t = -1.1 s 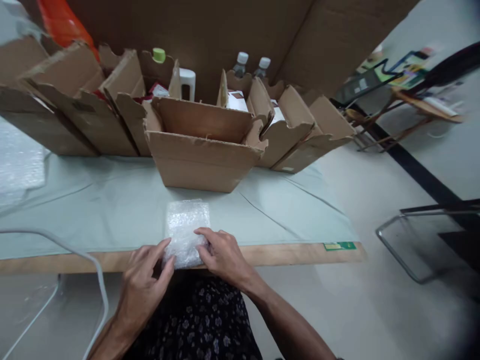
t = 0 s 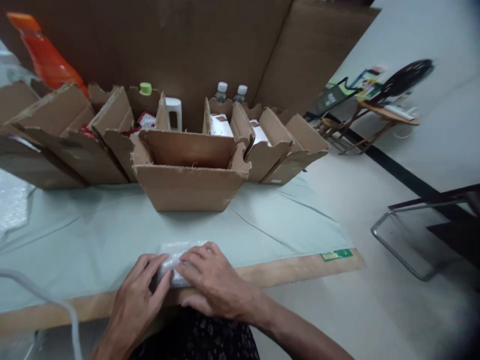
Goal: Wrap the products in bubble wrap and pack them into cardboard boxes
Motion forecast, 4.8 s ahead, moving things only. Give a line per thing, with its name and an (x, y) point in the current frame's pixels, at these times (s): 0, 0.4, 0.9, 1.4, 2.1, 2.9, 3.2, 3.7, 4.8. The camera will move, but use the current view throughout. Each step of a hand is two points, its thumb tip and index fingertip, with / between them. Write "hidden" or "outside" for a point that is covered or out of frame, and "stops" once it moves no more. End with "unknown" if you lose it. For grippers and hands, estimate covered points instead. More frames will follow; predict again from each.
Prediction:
bubble wrap sheet: (179, 264) (173, 261) (187, 296) (212, 270) (188, 121) (159, 156) (164, 159) (95, 190) (147, 219)
cardboard box with cracker packet: (191, 172) (191, 172) (191, 172) (191, 172) (192, 172) (194, 168) (195, 173) (147, 198) (164, 197)
left hand: (167, 270)/(168, 256) (161, 271)/(147, 247) (188, 287)/(169, 244) (202, 291)/(211, 248) (158, 190)/(171, 179) (149, 198)/(110, 161) (174, 191)/(149, 166) (123, 242)/(75, 211) (180, 281)/(167, 253)
right hand: (181, 301)/(175, 271) (182, 275)/(176, 257) (189, 298)/(188, 252) (234, 265)/(223, 247) (193, 124)/(188, 123) (214, 163)/(212, 151) (230, 193)/(232, 175) (201, 226)/(205, 192) (205, 173)/(206, 155)

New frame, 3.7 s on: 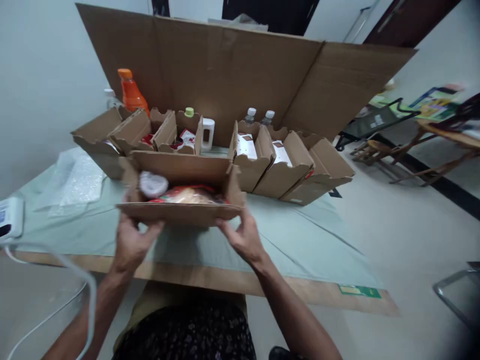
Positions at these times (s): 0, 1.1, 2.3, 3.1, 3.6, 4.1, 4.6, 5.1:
bubble wrap sheet: (153, 184) (180, 210) (200, 197) (214, 158) (209, 154) hidden hidden hidden
cardboard box with cracker packet: (182, 195) (193, 197) (209, 187) (215, 159) (219, 138) stops
cardboard box with maroon and white pouches: (180, 138) (180, 138) (180, 138) (180, 138) (180, 138) (165, 164) (200, 223) (227, 189)
left hand: (160, 224)/(136, 196) (193, 267)/(188, 240) (197, 217)/(190, 203) (210, 186)/(200, 169) (179, 226)/(181, 215) (148, 237)/(145, 223) (162, 243)/(151, 219) (195, 214)/(187, 193)
right hand: (217, 224)/(224, 199) (226, 183)/(229, 169) (230, 199)/(226, 186) (233, 195)/(229, 190) (208, 186)/(204, 176) (178, 178)/(174, 180) (248, 259)/(255, 222) (253, 213)/(254, 202)

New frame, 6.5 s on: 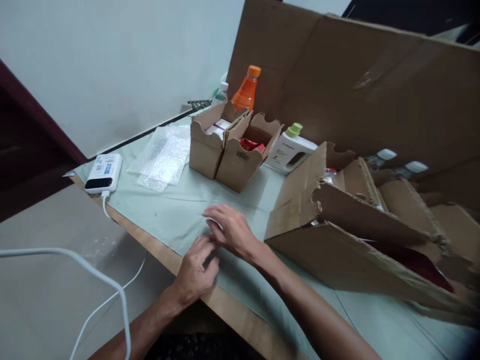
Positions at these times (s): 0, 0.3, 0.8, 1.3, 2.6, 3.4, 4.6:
bubble wrap sheet: (169, 160) (170, 160) (179, 182) (236, 295) (245, 255) (246, 254) (274, 302)
left hand: (213, 254)/(224, 245) (212, 253)/(222, 245) (182, 227)/(194, 217) (238, 259)/(228, 236) (229, 271)/(232, 247) (233, 260)/(236, 247) (273, 303)/(275, 295)
right hand: (208, 220)/(200, 217) (174, 185)/(172, 183) (201, 196)/(191, 195) (275, 352)/(260, 340) (248, 299)/(237, 286) (249, 282)/(242, 271) (292, 337)/(291, 290)

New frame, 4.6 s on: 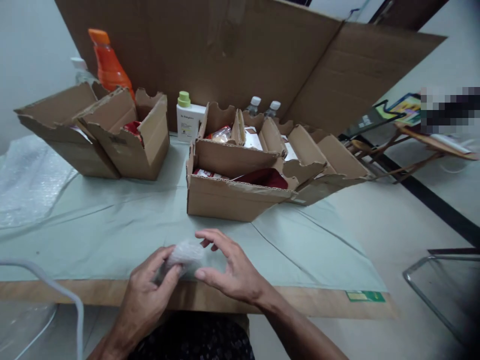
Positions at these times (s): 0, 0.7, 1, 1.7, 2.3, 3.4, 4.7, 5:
bubble wrap sheet: (185, 258) (335, 163) (264, 185) (229, 196) (228, 194) (240, 185) (176, 216) (171, 190)
cardboard box with maroon and white pouches: (236, 185) (238, 182) (239, 188) (239, 182) (242, 181) (237, 177) (157, 222) (146, 205)
left hand: (180, 260)/(184, 252) (200, 199)/(213, 193) (199, 206)/(213, 200) (202, 203)/(214, 200) (203, 203)/(216, 200) (202, 195)/(209, 173) (145, 274)/(115, 247) unknown
right hand: (189, 277)/(190, 240) (344, 172)/(350, 161) (275, 180)/(266, 183) (249, 192)/(249, 199) (240, 191)/(242, 197) (275, 185)/(257, 179) (205, 220)/(203, 198) (189, 185)/(196, 163)

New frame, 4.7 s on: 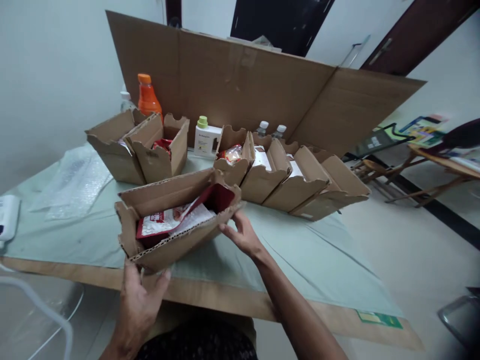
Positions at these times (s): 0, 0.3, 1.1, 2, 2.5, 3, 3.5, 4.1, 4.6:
bubble wrap sheet: (193, 219) (188, 197) (197, 185) (207, 151) stops
cardboard box with maroon and white pouches: (180, 222) (169, 208) (180, 190) (197, 158) (195, 154) stops
cardboard box with red snack bags: (163, 148) (163, 148) (163, 148) (163, 148) (163, 148) (163, 148) (159, 150) (184, 222) (200, 228)
right hand: (219, 223)/(217, 206) (206, 194)/(212, 175) (207, 188)/(204, 177) (209, 195)/(206, 190) (201, 200)/(199, 191) (201, 200)/(203, 190) (161, 156)/(160, 143) (229, 223)/(220, 221) (237, 267)/(241, 241)

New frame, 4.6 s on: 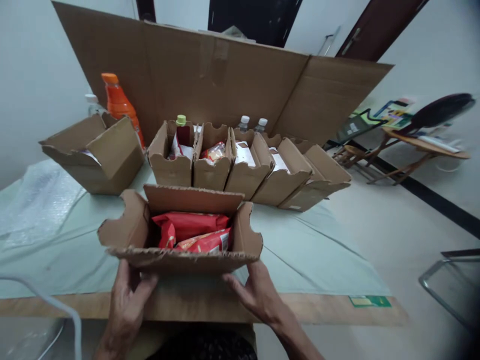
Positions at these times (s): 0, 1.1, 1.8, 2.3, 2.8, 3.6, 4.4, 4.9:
bubble wrap sheet: (41, 213) (41, 213) (41, 213) (41, 213) (41, 213) (41, 213) (17, 205) (127, 290)
cardboard box with red snack bags: (184, 235) (231, 203) (235, 201) (233, 201) (238, 196) stops
left hand: (152, 268)/(146, 248) (196, 231)/(191, 223) (198, 226)/(196, 229) (199, 231)/(190, 218) (183, 240)/(174, 221) (105, 263)/(111, 249) (102, 262)/(100, 243) (116, 259)/(121, 245)
right hand: (226, 273)/(228, 243) (306, 189)/(299, 182) (223, 202)/(226, 206) (282, 230)/(278, 221) (265, 254)/(258, 252) (83, 220)/(75, 225) (13, 193)/(2, 197) (162, 302)/(137, 307)

